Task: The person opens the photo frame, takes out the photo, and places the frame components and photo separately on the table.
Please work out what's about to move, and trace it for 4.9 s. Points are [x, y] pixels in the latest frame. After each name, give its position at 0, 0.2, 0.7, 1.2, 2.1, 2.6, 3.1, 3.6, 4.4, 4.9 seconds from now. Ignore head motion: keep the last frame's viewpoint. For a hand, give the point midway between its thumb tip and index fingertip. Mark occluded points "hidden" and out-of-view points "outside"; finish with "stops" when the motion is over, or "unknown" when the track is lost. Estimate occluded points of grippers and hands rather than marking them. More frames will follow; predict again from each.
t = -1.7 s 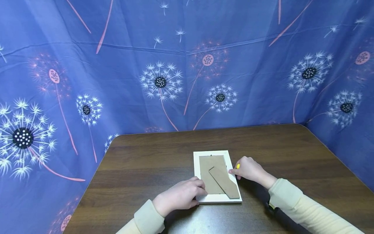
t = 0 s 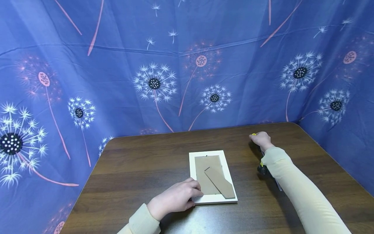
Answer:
black and yellow screwdriver: [264, 155] [255, 136] [254, 136] [265, 157] [261, 155] stops
left hand: [201, 203] [201, 203] [202, 203] [210, 198] [234, 190] [236, 193] [234, 193] [235, 193] [232, 191] [231, 192]
right hand: [258, 138] [258, 138] [258, 139] [259, 137] [231, 142] [225, 149] [225, 152] [225, 151] [224, 148] [224, 148]

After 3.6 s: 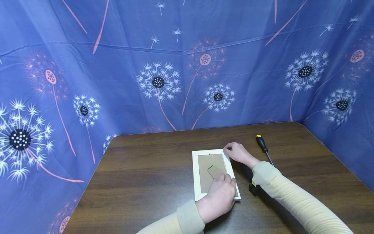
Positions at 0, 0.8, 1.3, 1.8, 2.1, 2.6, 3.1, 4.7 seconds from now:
white wooden photo frame: [215, 174] [214, 171] [214, 171] [213, 171] [211, 170] [210, 166] [208, 162] [207, 157]
brown backing board with stand: [213, 171] [213, 169] [212, 168] [212, 169] [210, 167] [207, 164] [204, 161] [202, 155]
left hand: [238, 192] [235, 190] [234, 191] [232, 190] [229, 186] [225, 184] [219, 179] [217, 172]
right hand: [228, 150] [227, 147] [228, 147] [228, 146] [226, 144] [223, 139] [219, 135] [209, 149]

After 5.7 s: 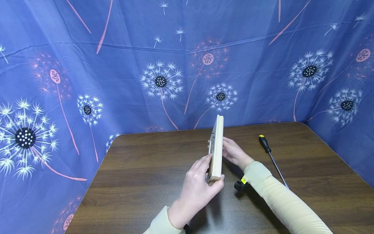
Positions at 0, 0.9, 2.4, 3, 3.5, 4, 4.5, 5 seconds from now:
white wooden photo frame: [216, 150] [215, 153] [216, 162] [216, 166] [217, 169] stops
photo of a potted plant: hidden [217, 154] [216, 162] [215, 165] [216, 168] stops
left hand: [222, 167] [215, 167] [208, 175] [207, 178] [209, 182] stops
right hand: [218, 139] [229, 137] [234, 140] [232, 143] [230, 148] stops

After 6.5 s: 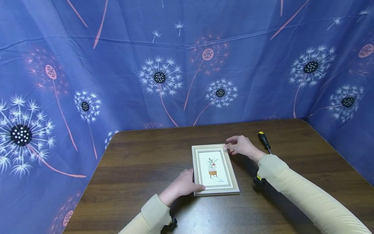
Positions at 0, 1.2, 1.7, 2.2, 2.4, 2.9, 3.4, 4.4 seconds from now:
left hand: [204, 183] [202, 170] [202, 170] [202, 167] [202, 167] [201, 166] [201, 165] [200, 160]
right hand: [230, 144] [236, 169] [234, 170] [234, 171] [235, 171] [235, 170] [235, 168] [238, 166]

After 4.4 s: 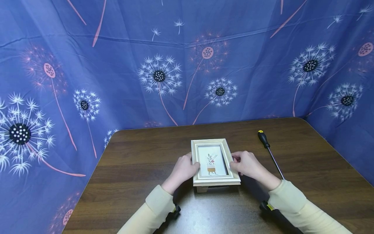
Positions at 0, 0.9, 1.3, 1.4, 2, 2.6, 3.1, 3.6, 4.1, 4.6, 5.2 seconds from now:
white wooden photo frame: [214, 162] [213, 160] [211, 159] [209, 159] [196, 153] [181, 151] [171, 153] [168, 153] stops
left hand: [200, 159] [200, 160] [197, 159] [195, 159] [181, 152] [166, 150] [158, 151] [155, 151] [154, 152] [154, 153] [158, 151]
right hand: [237, 165] [231, 160] [229, 159] [228, 158] [214, 150] [199, 149] [190, 152] [186, 154] [184, 156] [185, 153] [192, 148]

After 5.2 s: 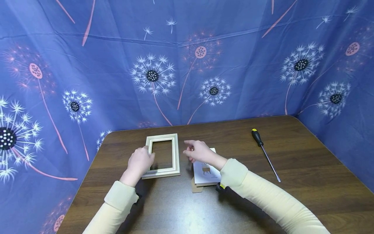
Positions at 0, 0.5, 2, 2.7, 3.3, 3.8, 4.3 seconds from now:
left hand: [153, 152] [175, 155] [198, 173] [199, 167] stops
right hand: [187, 148] [206, 149] [224, 170] [223, 172] [224, 170] stops

